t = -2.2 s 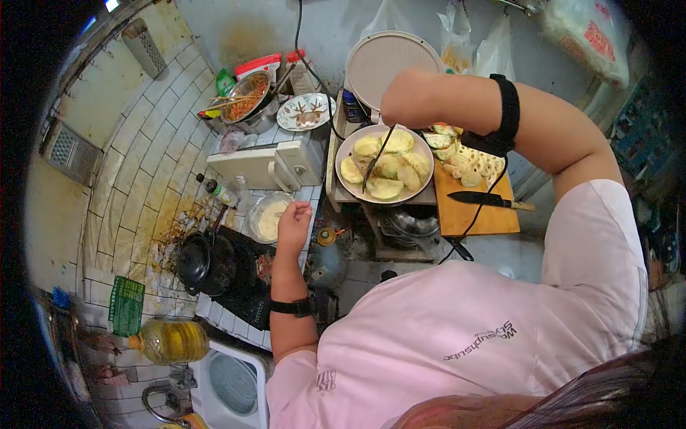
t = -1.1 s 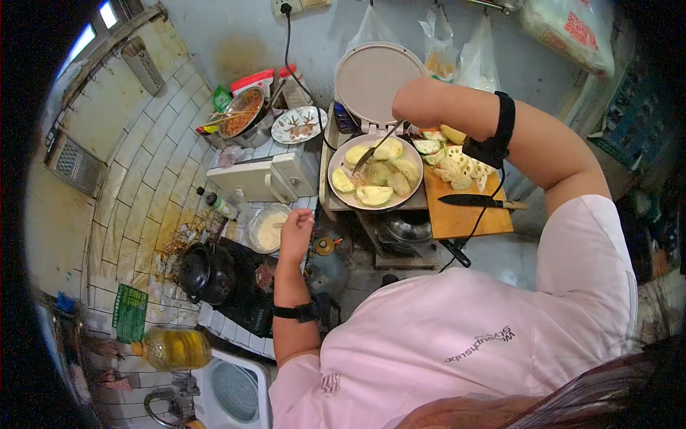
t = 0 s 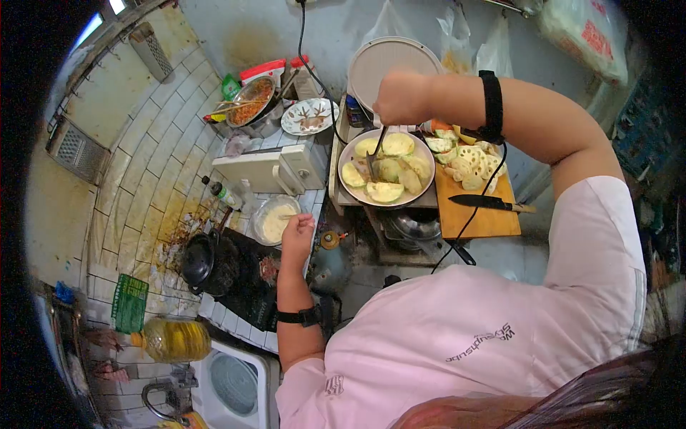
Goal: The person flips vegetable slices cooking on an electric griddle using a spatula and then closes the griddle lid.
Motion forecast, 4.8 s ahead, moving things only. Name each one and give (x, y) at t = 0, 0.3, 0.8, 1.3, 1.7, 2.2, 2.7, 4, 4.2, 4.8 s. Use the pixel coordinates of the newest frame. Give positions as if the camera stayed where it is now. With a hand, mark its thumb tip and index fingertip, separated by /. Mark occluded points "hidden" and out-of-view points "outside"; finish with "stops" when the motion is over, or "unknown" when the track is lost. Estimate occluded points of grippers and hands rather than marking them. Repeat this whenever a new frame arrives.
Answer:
black spatula with metal handle: (376, 153) (378, 149) (411, 126) (427, 133) (417, 138) (417, 130) (432, 133) (438, 144) (438, 145) (427, 162)
left hand: (312, 220)/(311, 213) (314, 220)/(313, 215) (321, 209)/(321, 202) (341, 202)/(340, 197) (336, 206)/(334, 201) (323, 213)/(321, 208) (327, 209)/(326, 202) (331, 210)/(330, 204) (333, 212)/(331, 207) (325, 212)/(324, 206)
right hand: (400, 106)/(398, 104) (394, 103)/(393, 104) (456, 94)/(453, 95) (465, 102)/(455, 103) (428, 98)/(429, 102) (447, 96)/(445, 93) (471, 100)/(467, 100) (479, 138)/(479, 139) (477, 138)/(476, 140) (457, 178)/(459, 180)

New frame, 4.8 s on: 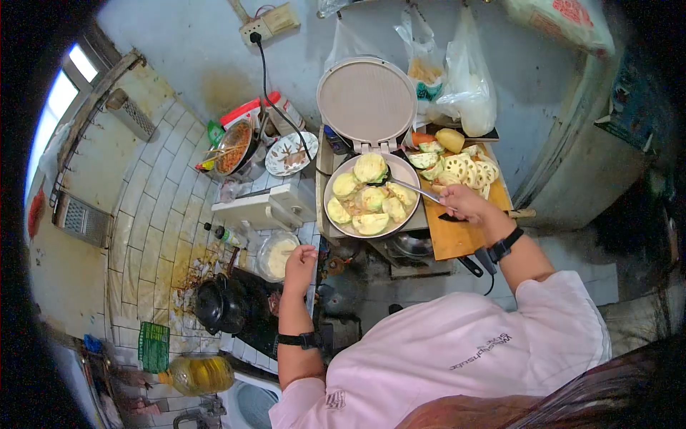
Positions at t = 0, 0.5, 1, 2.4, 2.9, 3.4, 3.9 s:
black spatula with metal handle: (407, 187) (417, 186) (411, 178) (386, 172) (385, 170) (383, 176) (389, 172)
large round battered vegetable slice: (370, 167) (384, 159) (376, 169) stops
left hand: (314, 252)/(313, 246) (314, 252)/(313, 246) (314, 251)/(313, 245) (308, 258)/(307, 253) (300, 262)/(299, 256) (302, 259)/(301, 252) (305, 253)/(304, 247)
right hand: (441, 198)/(444, 199) (451, 210)/(451, 209) (451, 208)/(451, 204) (424, 172)/(418, 166) (425, 158)/(421, 155) (425, 171)/(419, 168) (433, 165)/(432, 164)

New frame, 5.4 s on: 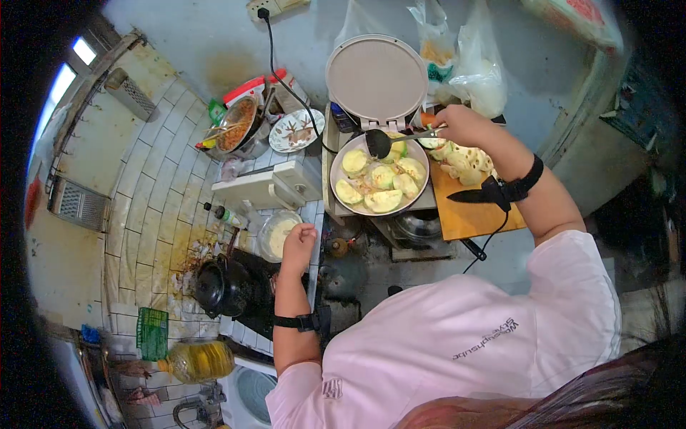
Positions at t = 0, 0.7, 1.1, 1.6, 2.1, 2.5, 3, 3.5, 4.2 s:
black spatula with metal handle: (401, 139) (392, 159) (385, 169) (384, 171) (402, 166) (401, 168) (395, 172) (391, 173) (397, 160)
round battered vegetable slice: (356, 162) (343, 167) (338, 162) (339, 159) (349, 152) (353, 155) (345, 164) (346, 162) (359, 149)
right hand: (442, 133)/(432, 123) (435, 149)/(431, 147) (425, 170)/(424, 170) (422, 180)/(429, 186) (438, 175)/(439, 177) (437, 181)/(438, 182) (429, 181)/(429, 186) (424, 183)/(423, 185) (433, 190)/(429, 186)

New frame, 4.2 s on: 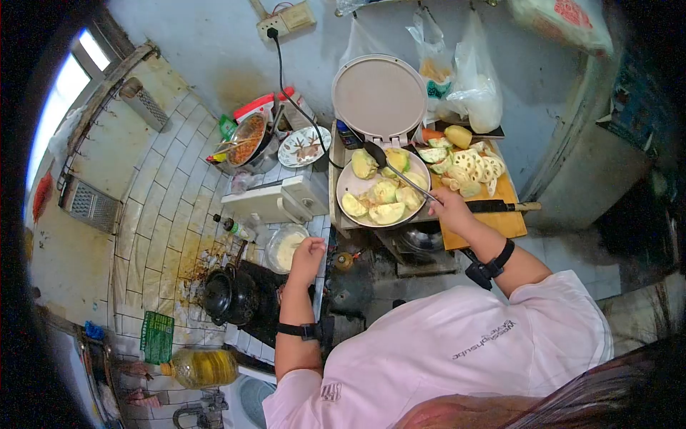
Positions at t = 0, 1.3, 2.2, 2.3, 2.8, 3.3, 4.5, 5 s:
black spatula with metal handle: (399, 174) (390, 174) (382, 180) (383, 173) (385, 188) stops
round battered vegetable slice: (363, 163) (345, 183) (355, 180) (357, 173) (363, 169) stops
small battered vegetable slice: (354, 205) (354, 205) (354, 205) (354, 205) (354, 205) (354, 205) (340, 203) (340, 198)
left hand: (323, 246)/(323, 240) (321, 244)/(320, 238) (320, 243)/(319, 238) (322, 241)/(321, 236) (327, 242)/(326, 237) (334, 238)/(332, 230) (337, 233)/(333, 224) (336, 213)/(332, 207)
right hand: (433, 201)/(429, 197) (448, 189)/(434, 179) (442, 183)/(427, 177) (441, 178)/(425, 171) (435, 191)/(424, 181) (431, 186)/(423, 179) (426, 164)/(413, 164) (430, 174)/(420, 174)

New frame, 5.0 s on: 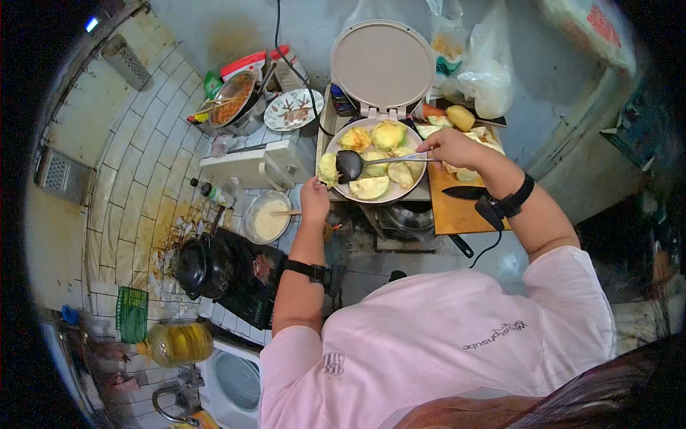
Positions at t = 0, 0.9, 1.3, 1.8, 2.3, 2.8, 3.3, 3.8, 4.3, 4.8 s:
black spatula with metal handle: (377, 161) (380, 152) (408, 155) (414, 163) (401, 162) (404, 161) (409, 152) (422, 133) (423, 142) (409, 152)
green-edged battered vegetable slice: (375, 164) (375, 164) (375, 164) (375, 164) (375, 164) (375, 164) (375, 164) (375, 164) (375, 164) (358, 166)
left hand: (322, 184)/(318, 177) (313, 193)/(305, 183) (318, 201)/(310, 190) (329, 200)/(322, 191) (340, 199)/(335, 192) (346, 184)/(343, 176) (335, 183)/(330, 173) (330, 192)/(324, 182) (322, 194)/(316, 183) (318, 196)/(312, 185)
right hand: (432, 154)/(421, 152) (441, 145)/(430, 139) (480, 147)/(467, 140) (476, 162)/(466, 156) (462, 157)/(450, 154) (456, 143)/(443, 140) (461, 133)/(449, 129) (477, 133)/(469, 125) (473, 134)/(464, 130) (463, 148)/(454, 145)

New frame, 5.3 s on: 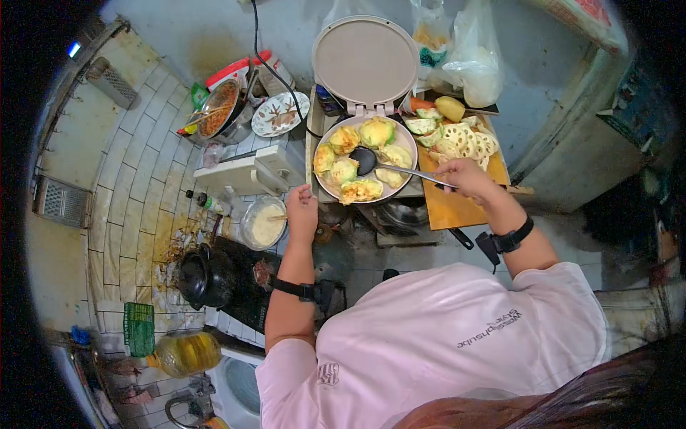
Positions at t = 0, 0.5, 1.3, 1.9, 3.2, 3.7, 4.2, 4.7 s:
black spatula with metal handle: (391, 168) (390, 179) (408, 154) (397, 185) (380, 178) (390, 169) (403, 152) (383, 167)
half-moon battered vegetable slice: (361, 191) (365, 190) (378, 185) stops
left hand: (314, 195)/(308, 185) (318, 193)/(313, 183) (312, 199)/(309, 188) (304, 204)/(301, 192) (289, 223)/(287, 210) (296, 207)/(295, 196) (313, 167)/(313, 160) (330, 165)/(329, 163)
right hand: (444, 176)/(437, 172) (438, 193)/(433, 189) (461, 171)/(454, 166) (457, 201)/(448, 194) (435, 183)/(424, 175) (447, 160)/(440, 158) (457, 136)/(446, 132) (437, 159)/(427, 157)

